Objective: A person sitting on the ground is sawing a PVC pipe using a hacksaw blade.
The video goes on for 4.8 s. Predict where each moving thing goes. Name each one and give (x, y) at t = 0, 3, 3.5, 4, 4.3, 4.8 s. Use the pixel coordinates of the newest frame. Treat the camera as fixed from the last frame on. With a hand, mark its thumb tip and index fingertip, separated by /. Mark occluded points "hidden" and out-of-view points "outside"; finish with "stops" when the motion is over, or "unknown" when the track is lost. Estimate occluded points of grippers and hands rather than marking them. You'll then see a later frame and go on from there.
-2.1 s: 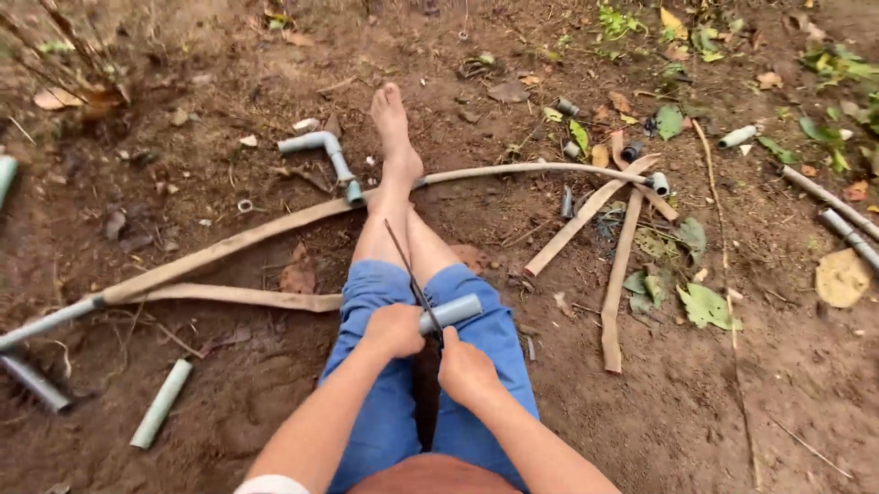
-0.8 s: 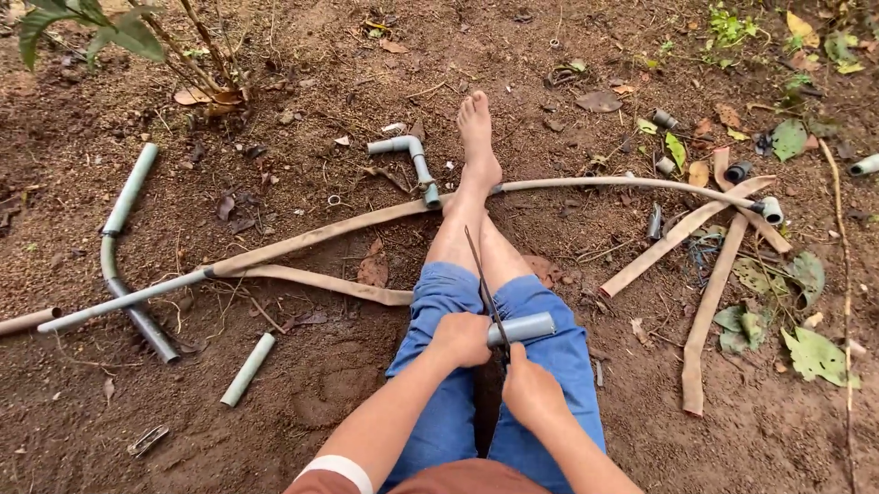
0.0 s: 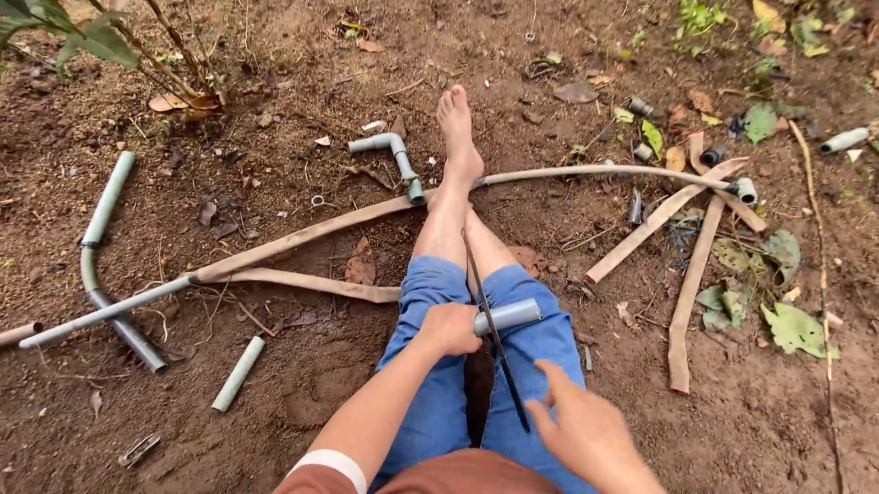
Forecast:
black hacksaw blade: (494, 333) (494, 333) (494, 333) (494, 333) (494, 333) (481, 316)

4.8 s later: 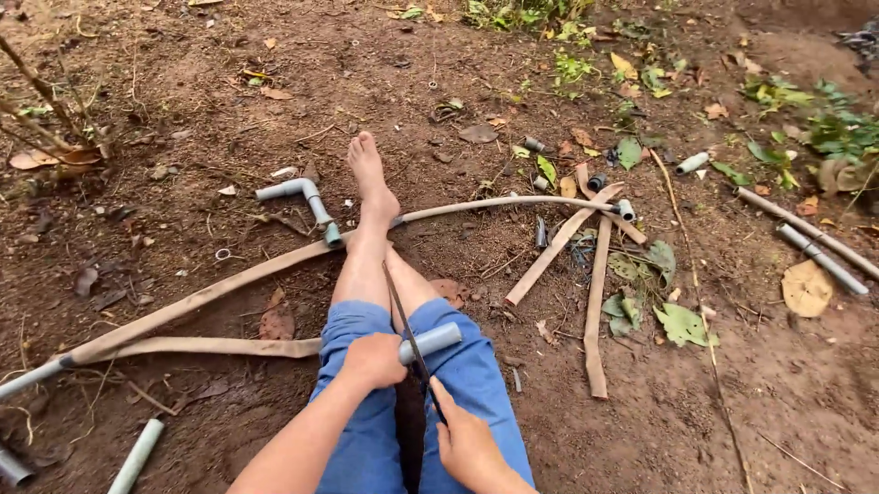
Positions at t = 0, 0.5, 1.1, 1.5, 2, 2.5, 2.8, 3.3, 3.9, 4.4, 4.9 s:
black hacksaw blade: (415, 349) (403, 332) (402, 329) (397, 326) (411, 339) (415, 349) (414, 349) (419, 362) (398, 336) (413, 349) (396, 317)
right hand: (445, 431)/(436, 383) (445, 409)/(437, 368) (449, 413)/(438, 370) (450, 405)/(433, 363) (469, 425)/(454, 382) (472, 440)/(455, 395) (473, 439)/(456, 393) (479, 464)/(462, 411) (453, 421)/(435, 377) (469, 440)/(453, 393) (440, 393)/(426, 349)

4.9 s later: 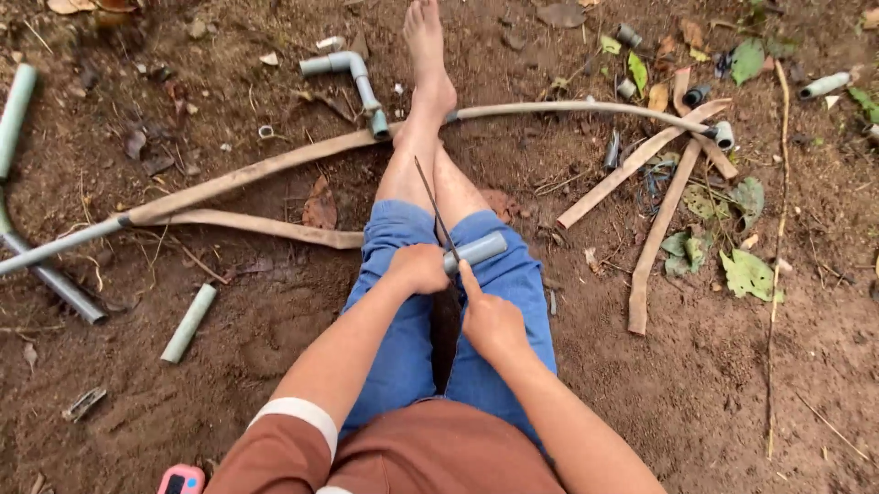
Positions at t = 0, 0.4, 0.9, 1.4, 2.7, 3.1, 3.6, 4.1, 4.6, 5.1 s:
black hacksaw blade: (442, 226) (449, 245) (457, 249) (461, 255) (458, 250) (465, 260) (465, 249) (455, 252) (439, 221) (439, 224)
right hand: (478, 308)/(470, 263) (491, 330)/(482, 284) (498, 344)/(491, 298) (501, 350)/(495, 304) (498, 341)/(493, 297) (506, 349)/(498, 309) (497, 334)/(490, 294) (492, 345)/(485, 304) (471, 299)/(466, 258) (471, 303)/(464, 261)

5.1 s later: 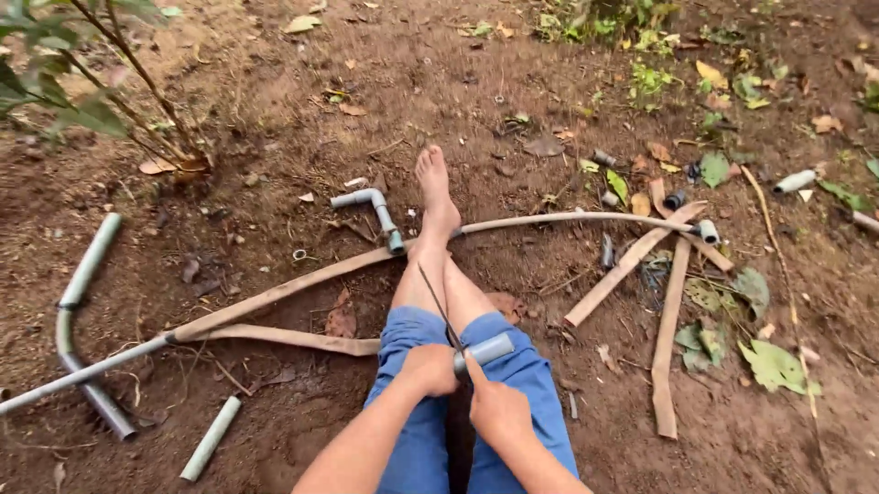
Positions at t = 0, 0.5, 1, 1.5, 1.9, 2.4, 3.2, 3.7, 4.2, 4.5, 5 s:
black hacksaw blade: (448, 322) (450, 330) (457, 338) (462, 345) (469, 358) (460, 349) (468, 355) (453, 326) (461, 338) (459, 335) (466, 350)
right hand: (483, 399)/(474, 356) (489, 408)/(480, 366) (502, 424)/(490, 380) (509, 445)/(497, 397) (519, 458)/(508, 411) (503, 440)/(493, 397) (516, 452)/(509, 405) (495, 404)/(484, 366) (507, 423)/(496, 380) (509, 425)/(494, 384) (514, 443)/(502, 400)

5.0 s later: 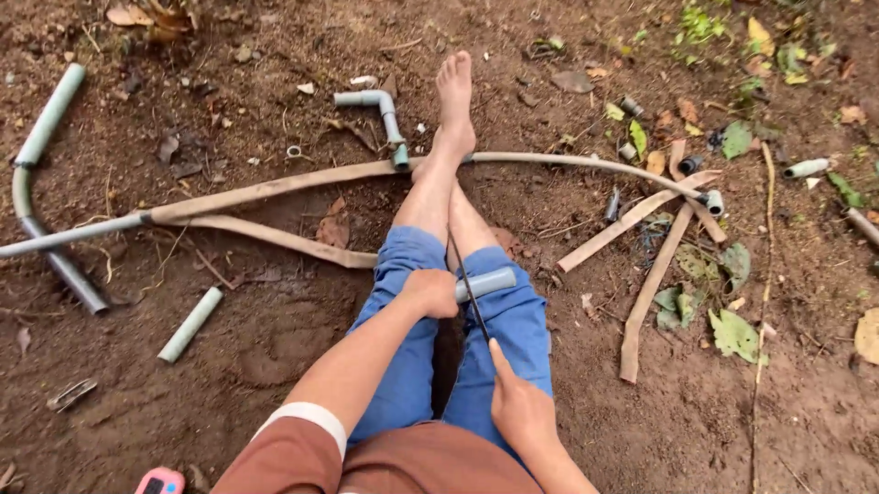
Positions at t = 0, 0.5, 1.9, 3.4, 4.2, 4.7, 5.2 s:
short grey PVC pipe: (483, 285) (483, 284) (482, 285) (491, 289) (484, 293) (487, 299) (487, 306)
black hacksaw blade: (470, 290) (469, 287) (476, 302) (475, 288) (455, 256) (460, 260) (457, 271)
left hand: (447, 306)/(442, 302) (448, 307)/(444, 303) (452, 314)/(443, 309) (458, 317)/(447, 308) (447, 315)/(445, 310) (448, 319)/(445, 315) (448, 324)/(446, 319)
right hand: (501, 383)/(497, 343) (499, 385)/(495, 341) (513, 399)/(507, 355) (507, 381)/(503, 341) (485, 333)/(478, 298) (485, 338)/(481, 301) (484, 347)/(481, 311)

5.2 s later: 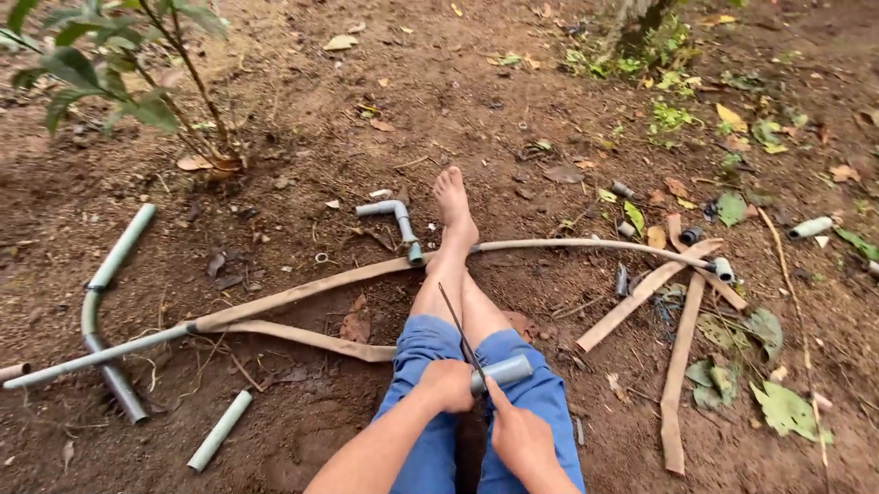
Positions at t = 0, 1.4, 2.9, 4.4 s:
black hacksaw blade: (466, 342) (475, 366) (462, 341) (465, 340)
right hand: (501, 418)/(494, 380) (520, 455)/(509, 414) (500, 422)/(491, 383) (497, 417)/(491, 374)

